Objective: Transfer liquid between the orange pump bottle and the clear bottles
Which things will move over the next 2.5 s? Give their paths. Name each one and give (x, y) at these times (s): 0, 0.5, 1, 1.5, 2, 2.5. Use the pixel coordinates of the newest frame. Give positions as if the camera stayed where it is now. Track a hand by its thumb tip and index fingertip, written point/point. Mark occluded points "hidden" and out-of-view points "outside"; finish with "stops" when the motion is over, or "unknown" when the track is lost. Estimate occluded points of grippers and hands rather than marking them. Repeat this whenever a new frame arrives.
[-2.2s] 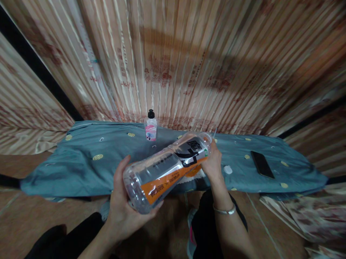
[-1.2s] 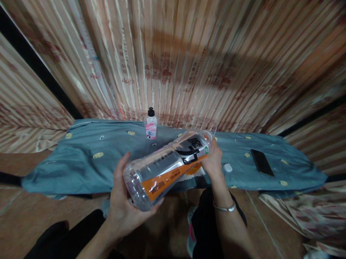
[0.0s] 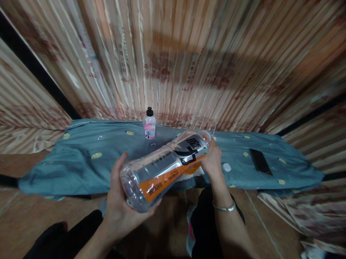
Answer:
left hand: (157, 190)/(124, 151) (157, 189)/(127, 152) (156, 191)/(126, 152) (157, 191)/(125, 151) (151, 196)/(119, 155) (153, 197)/(122, 155)

